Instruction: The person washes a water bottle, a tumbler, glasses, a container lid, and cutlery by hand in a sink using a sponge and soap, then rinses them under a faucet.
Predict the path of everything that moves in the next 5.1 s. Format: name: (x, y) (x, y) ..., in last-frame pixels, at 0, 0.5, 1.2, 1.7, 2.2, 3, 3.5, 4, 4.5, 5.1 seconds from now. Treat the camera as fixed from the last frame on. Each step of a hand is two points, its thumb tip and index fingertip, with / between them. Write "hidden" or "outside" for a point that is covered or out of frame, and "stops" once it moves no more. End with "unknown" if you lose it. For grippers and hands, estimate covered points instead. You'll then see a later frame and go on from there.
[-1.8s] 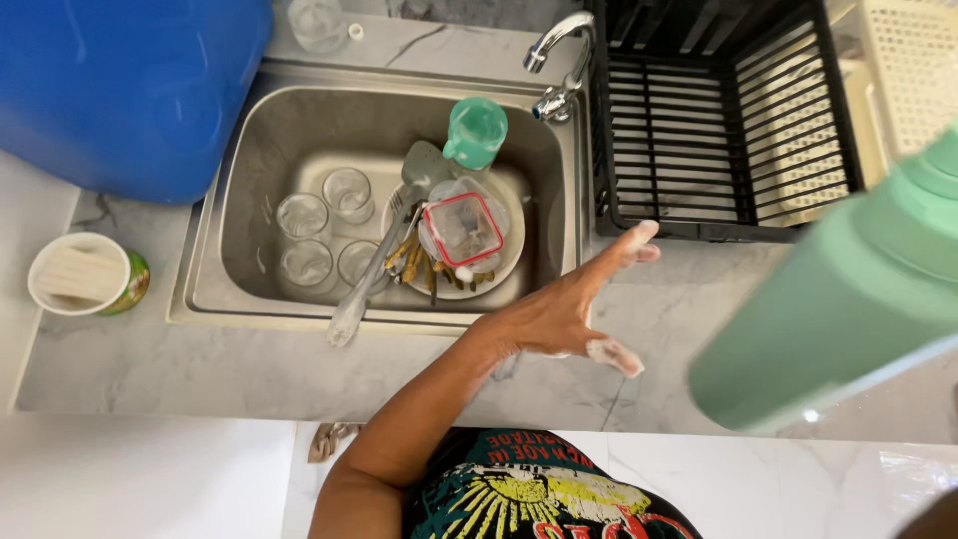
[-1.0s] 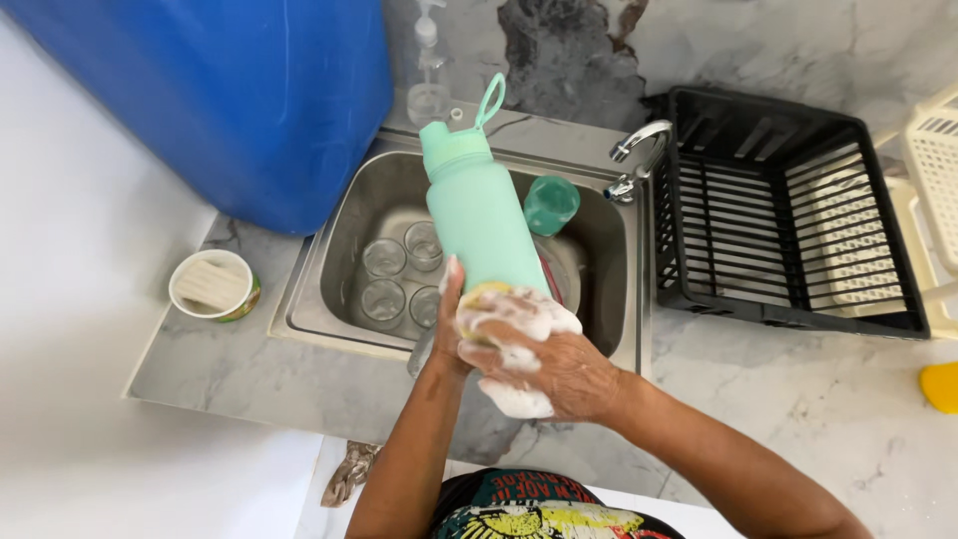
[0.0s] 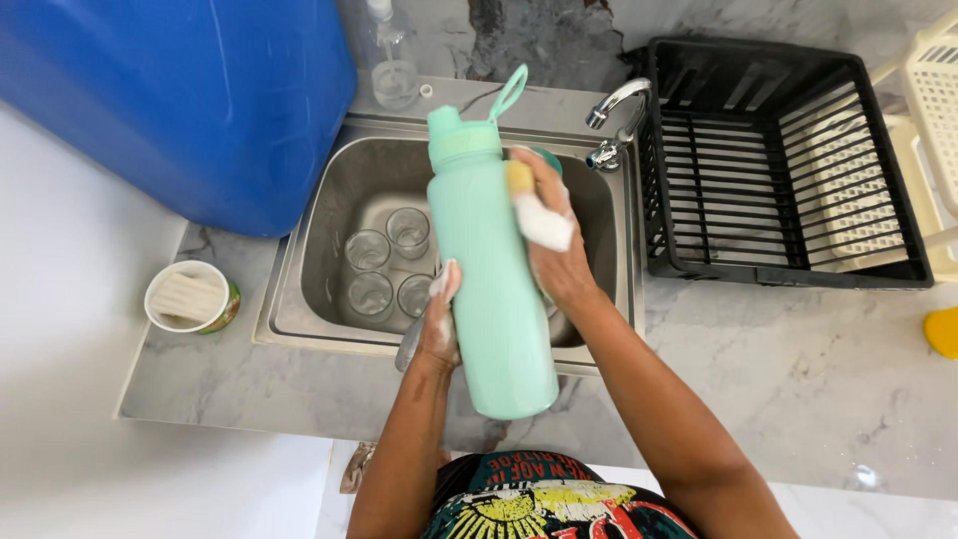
mint green water bottle: (488, 266) (497, 221) (400, 224) (291, 236) (332, 205) (420, 228) (412, 248) (411, 246) (426, 246) (408, 258)
round yellow sponge: (521, 183) (554, 236) (534, 257) (536, 194) (450, 209) (563, 251) outside outside outside outside
green plastic mug: (546, 160) (546, 160) (546, 160) (527, 174) (434, 190) stops
left hand: (456, 265)/(475, 254) (528, 272)/(447, 206) (408, 245)/(362, 218) (365, 303)/(280, 255) (397, 242)/(289, 199) (448, 258)/(408, 202) (440, 269)/(404, 222) (439, 274)/(394, 216) (465, 269)/(427, 207) (832, 377)/(864, 340)
right hand: (505, 206)/(497, 173) (529, 261)/(550, 201) (510, 280)/(520, 254) (522, 207)/(528, 191) (441, 222)/(438, 200) (552, 277)/(568, 250) outside outside outside outside

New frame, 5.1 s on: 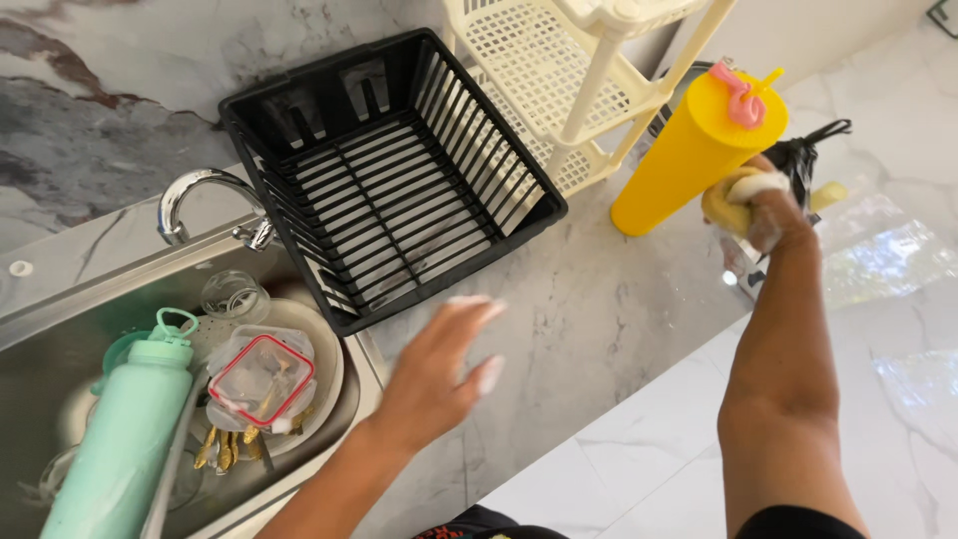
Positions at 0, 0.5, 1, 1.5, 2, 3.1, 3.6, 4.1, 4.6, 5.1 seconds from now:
round yellow sponge: (735, 202) (694, 254) (456, 408) (15, 507) hidden outside outside stops
yellow tumbler with straw: (696, 154) (651, 185) (312, 346) (106, 486) (43, 494) outside outside (182, 466) (219, 402) (206, 424)
chrome faucet: (213, 207) (213, 207) (213, 207) (213, 207) (213, 207) (213, 207) (213, 207) (228, 207) (239, 201) (246, 206)
left hand: (493, 364)/(500, 314) (658, 275)/(607, 203) (269, 405)/(265, 338) outside/(40, 463) outside outside outside (117, 464)/(162, 431) (170, 384)/(204, 375) (163, 402)/(193, 397)
right hand: (727, 197)/(718, 151) (698, 261)/(681, 222) (435, 427)/(425, 370) outside (15, 537)/outside outside outside (258, 242)/(266, 216) (232, 228)/(237, 210) (201, 252)/(191, 259)

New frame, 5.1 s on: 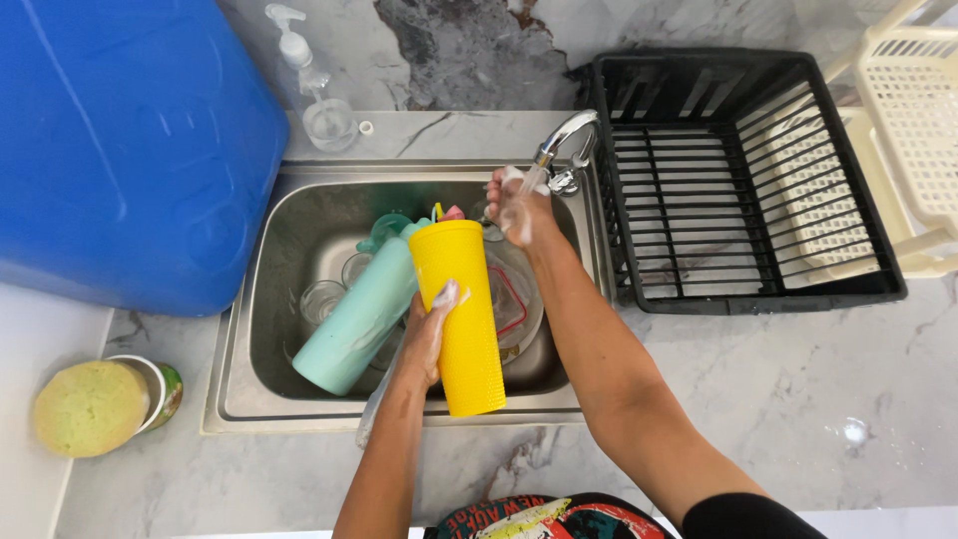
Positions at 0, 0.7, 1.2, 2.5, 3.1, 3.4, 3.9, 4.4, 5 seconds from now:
yellow tumbler with straw: (460, 316) (464, 320) (467, 322) (473, 330) (478, 323) (497, 301) (535, 269) (516, 236) (537, 259)
left hand: (464, 285)/(455, 288) (468, 290)/(464, 291) (466, 293)/(463, 293) (472, 301)/(466, 299) (480, 295)/(476, 294) (499, 271)/(502, 274) (531, 239)/(510, 238) (522, 218)/(483, 204) (505, 214)/(491, 204)
right hand: (504, 172)/(495, 175) (492, 200)/(490, 205) (560, 154)/(556, 133) (479, 172)/(478, 182) (499, 168)/(495, 189) (503, 212)/(499, 190) (514, 296)/(556, 248) (534, 233)/(536, 213) (519, 272)/(544, 245)

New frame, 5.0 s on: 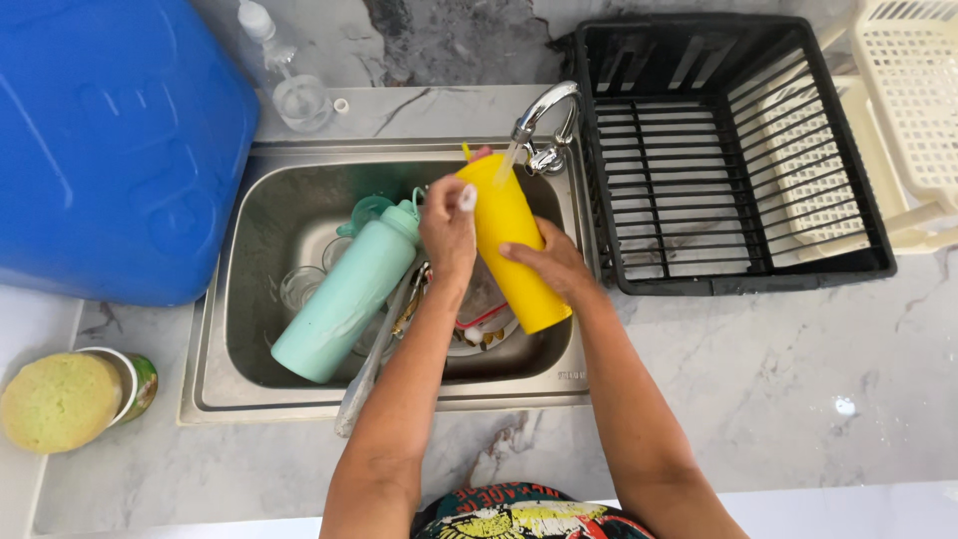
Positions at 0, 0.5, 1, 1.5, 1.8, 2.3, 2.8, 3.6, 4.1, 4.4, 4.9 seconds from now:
mint green water bottle: (347, 296) (347, 296) (347, 296) (347, 296) (347, 296) (347, 296) (355, 279) (361, 277) (360, 285) (346, 302) (346, 302)
yellow tumbler with straw: (513, 243) (508, 266) (506, 270) (505, 243) (497, 243) (498, 244) (493, 253) (480, 237) (477, 241) (442, 252) (439, 173)
left hand: (478, 197)/(465, 186) (524, 142)/(529, 139) (479, 81)/(507, 109) (517, 196)/(464, 168) (530, 227)/(455, 185) (485, 215)/(424, 197) (393, 286)/(323, 235) (404, 298)/(347, 238) (400, 280)/(350, 235) (442, 237)/(377, 223) (462, 174)/(365, 173)
right hand: (493, 257)/(521, 228) (494, 270)/(513, 253) (493, 275)/(507, 255) (502, 256)/(514, 227) (495, 268)/(514, 219) (500, 243)/(505, 219) (493, 261)/(505, 226) (493, 225)/(475, 228) (466, 249)/(480, 216) (463, 225)/(443, 233) (546, 235)/(534, 230)

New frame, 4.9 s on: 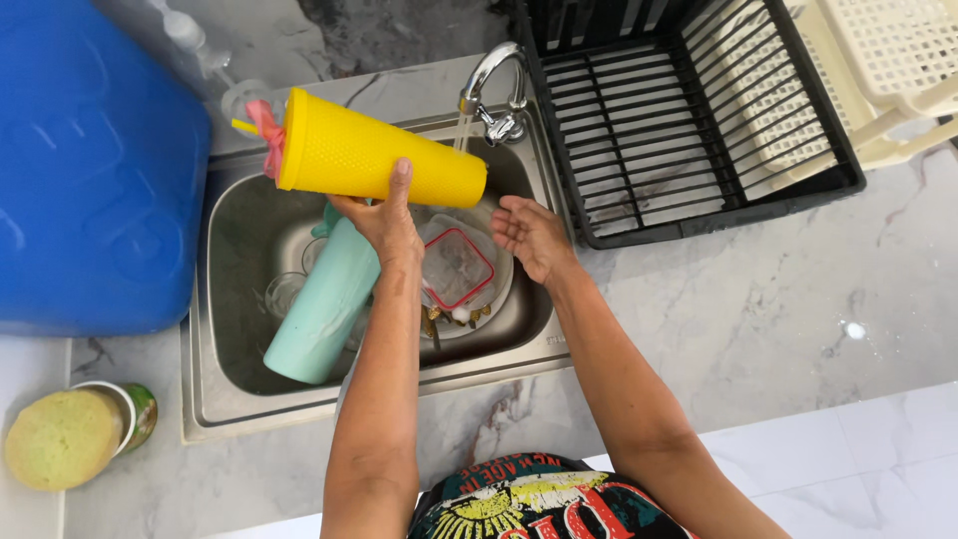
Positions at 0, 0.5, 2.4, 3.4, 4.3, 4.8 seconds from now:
mint green water bottle: (328, 299) (328, 299) (342, 273) (435, 237) (461, 223) (459, 216)
yellow tumbler with straw: (377, 156) (393, 202) (899, 242) stops
long gray slotted spoon: (368, 329) (368, 329) (368, 329) (406, 355) (393, 347) (393, 347)
left hand: (412, 155)/(317, 170) (463, 243)/(361, 207) (370, 283)/(324, 241) (435, 212)/(444, 226) (445, 199)/(460, 203) (455, 198)/(439, 191)
right hand: (511, 205)/(501, 202) (415, 275)/(447, 161) unknown

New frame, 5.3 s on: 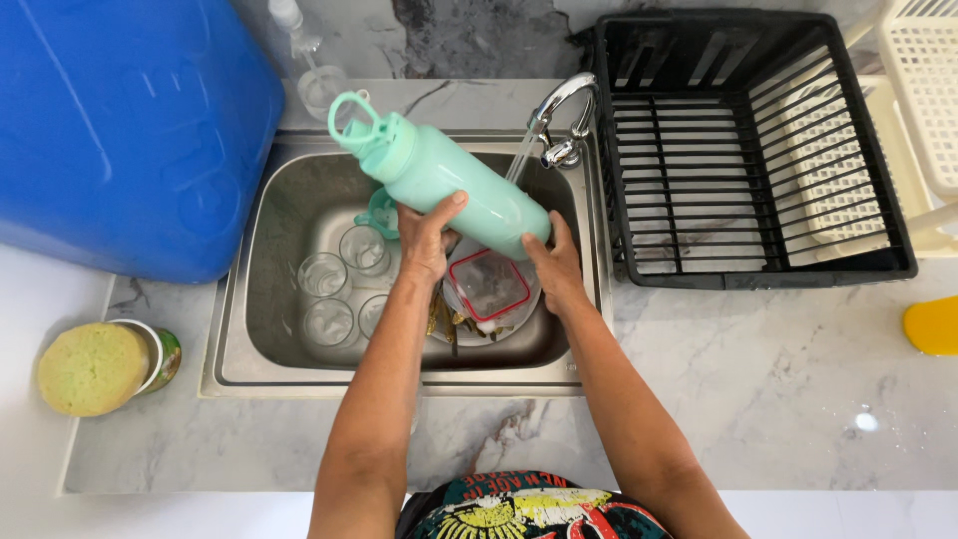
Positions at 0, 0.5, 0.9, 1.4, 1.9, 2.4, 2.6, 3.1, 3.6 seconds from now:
mint green water bottle: (454, 189) (443, 181) (426, 186) (433, 194) (471, 234) (518, 250) (517, 242) (478, 212) (473, 225)
left hand: (475, 194)/(424, 177) (457, 199)/(407, 179) (427, 198)/(364, 180) (418, 197)/(375, 193) (427, 174)/(404, 184) (509, 164)/(503, 184) (501, 163)/(496, 178) (490, 203)/(441, 160) (447, 284)/(420, 184)
right hand: (521, 233)/(555, 211) (530, 190)/(549, 177) (522, 172)/(523, 174) (493, 186)/(485, 163) (527, 241)/(525, 242) (513, 268)/(533, 237) (512, 259)/(536, 226) (477, 263)/(506, 192) (485, 318)/(538, 215)

